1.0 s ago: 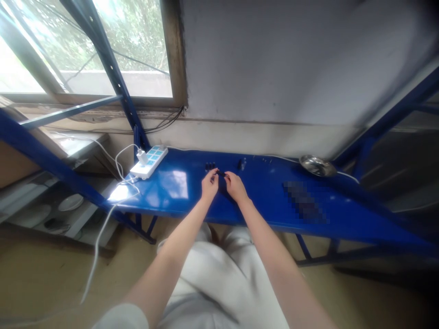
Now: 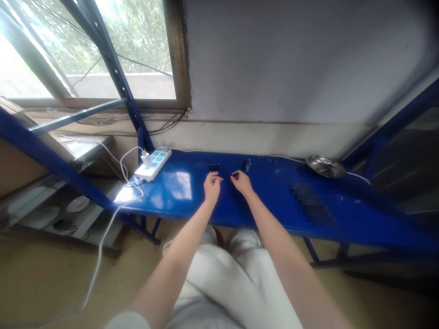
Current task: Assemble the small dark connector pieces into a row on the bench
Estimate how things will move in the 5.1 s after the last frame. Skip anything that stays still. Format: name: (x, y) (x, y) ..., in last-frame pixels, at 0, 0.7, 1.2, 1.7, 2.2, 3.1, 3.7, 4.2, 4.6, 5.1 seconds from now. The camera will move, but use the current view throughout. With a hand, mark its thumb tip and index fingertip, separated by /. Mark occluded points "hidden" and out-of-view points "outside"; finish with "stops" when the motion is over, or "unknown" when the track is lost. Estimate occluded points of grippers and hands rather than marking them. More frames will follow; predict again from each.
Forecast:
small black cap piece: (233, 176) (223, 168) stops
small black cap piece: hidden hidden hidden hidden hidden hidden (244, 165) (226, 166) (216, 160) (220, 160)
small clear tube piece: hidden hidden hidden (250, 168) (251, 169) (259, 177) (259, 177) (251, 174) (239, 164) (238, 163)
left hand: (217, 179)/(218, 174) (216, 179)/(217, 175) (216, 179)/(218, 175) (217, 179)/(219, 176) (218, 179)/(220, 177) (242, 175)/(246, 161) (244, 168)/(245, 168) (234, 166)/(234, 163) (224, 161)/(225, 157) (228, 161)/(228, 158)
right hand: (233, 177)/(232, 176) (223, 173)/(222, 173) (233, 174)/(232, 173) (246, 172)/(249, 170) (248, 172)/(248, 172) (255, 179)/(255, 179) (255, 179)/(255, 179) (248, 175)/(249, 177) (243, 169)/(243, 171) (244, 169)/(243, 171)

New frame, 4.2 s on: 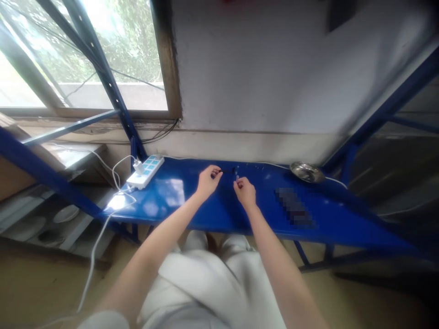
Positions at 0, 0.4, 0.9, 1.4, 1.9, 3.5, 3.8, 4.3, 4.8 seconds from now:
small black cap piece: (214, 175) (204, 170) (207, 169) (218, 174) (225, 177) (217, 175) stops
small clear tube piece: (238, 181) (226, 172) (225, 172) (224, 174) (225, 182) (217, 179) stops
small black cap piece: hidden hidden hidden hidden hidden (234, 170) (233, 172) (229, 178) (222, 177)
small clear tube piece: hidden hidden hidden hidden hidden hidden (234, 172) (228, 178) (225, 177)
left hand: (221, 174)/(221, 171) (210, 170)/(211, 167) (213, 171)/(214, 168) (218, 176)/(219, 173) (200, 182)/(201, 181) (193, 190)/(195, 192) (194, 190)/(196, 192) (205, 193)/(209, 192) (221, 179)/(226, 178)
right hand: (235, 183)/(236, 184) (229, 177)/(229, 179) (230, 177)/(229, 179) (228, 175)/(228, 177) (221, 182)/(222, 182) (229, 174)/(236, 171) (231, 174)/(232, 173) (225, 179)/(226, 181) (225, 182)/(224, 185)

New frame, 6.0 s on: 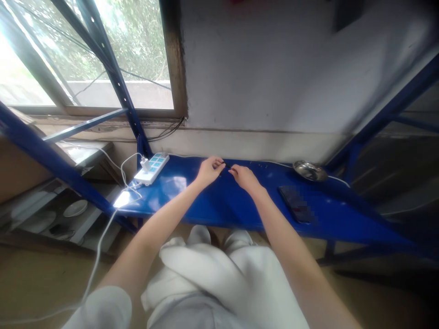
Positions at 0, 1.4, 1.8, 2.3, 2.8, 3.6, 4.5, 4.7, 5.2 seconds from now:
small black cap piece: (218, 164) (221, 170) (227, 173) stops
small clear tube piece: (230, 169) (226, 170) (226, 176) stops
left hand: (224, 166)/(223, 164) (223, 171)/(223, 166) (204, 182)/(207, 184) stops
right hand: (231, 171)/(231, 174) (228, 171)/(230, 169) (226, 177)/(226, 176) (225, 177)/(225, 175) (240, 183)/(238, 183) (239, 186)/(237, 187) (233, 182)/(231, 181) (227, 178)/(229, 174) (225, 177)/(226, 176)

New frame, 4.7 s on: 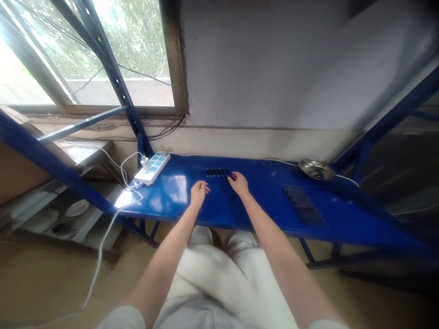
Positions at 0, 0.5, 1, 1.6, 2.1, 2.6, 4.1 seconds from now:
small black cap piece: (228, 171) (229, 173) (229, 173) (237, 176) (231, 181) (222, 176) (211, 169)
small clear tube piece: (228, 175) (228, 176) (229, 176) (237, 180) (235, 181) (234, 177) hidden
left hand: (203, 183)/(207, 185) (204, 183)/(208, 185) (204, 183)/(208, 185) (211, 184)/(212, 185) (229, 184)/(235, 178) (228, 177)/(229, 174) (216, 164)/(211, 174)
right hand: (229, 177)/(231, 173) (227, 176)/(228, 175) (228, 176)/(229, 176) (233, 182)/(234, 182) (236, 182)/(234, 185) (236, 177)/(235, 176) unknown

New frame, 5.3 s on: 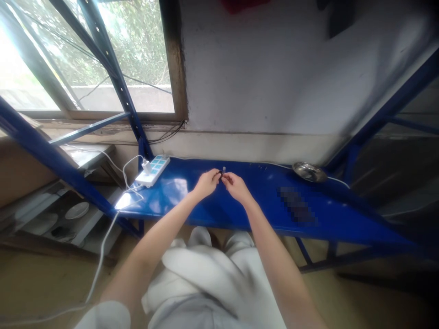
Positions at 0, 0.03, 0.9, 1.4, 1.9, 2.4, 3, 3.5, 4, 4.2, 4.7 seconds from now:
small black cap piece: (221, 175) (221, 175) (240, 172) stops
small clear tube piece: (224, 170) (224, 170) (243, 169) stops
left hand: (220, 175)/(221, 180) (220, 175)/(222, 179) (212, 186)/(215, 185) (210, 187)/(213, 189) stops
right hand: (222, 179)/(220, 179) (222, 179)/(220, 179) (239, 174)/(241, 176) (238, 174)/(238, 174) (238, 174)/(239, 174) (241, 176)/(240, 175) (238, 177)/(241, 174) (219, 178)/(221, 174) (219, 177)/(219, 176) (220, 178)/(219, 176) (223, 175)/(223, 174)

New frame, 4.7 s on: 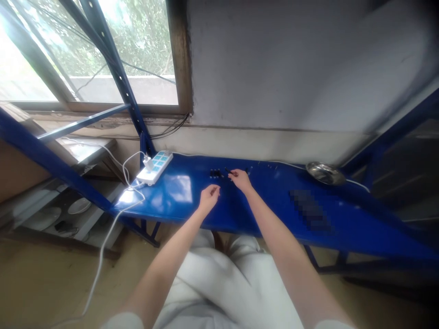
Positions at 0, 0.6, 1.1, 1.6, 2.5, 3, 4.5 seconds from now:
small black cap piece: (230, 174) (222, 170) (221, 173) (228, 174) (248, 175) stops
small clear tube piece: (231, 176) (239, 165) (237, 164) (229, 169) (247, 173) (249, 173) (250, 176)
left hand: (218, 189)/(220, 189) (229, 168)/(229, 165) (229, 171)/(227, 171) (228, 169)/(226, 171) (214, 184)/(215, 186) stops
right hand: (230, 175)/(229, 174) (236, 165)/(236, 167) (245, 163)/(243, 164) (226, 176)/(227, 177) (246, 177)/(246, 178) (246, 176)/(247, 176) (250, 178)/(251, 180)

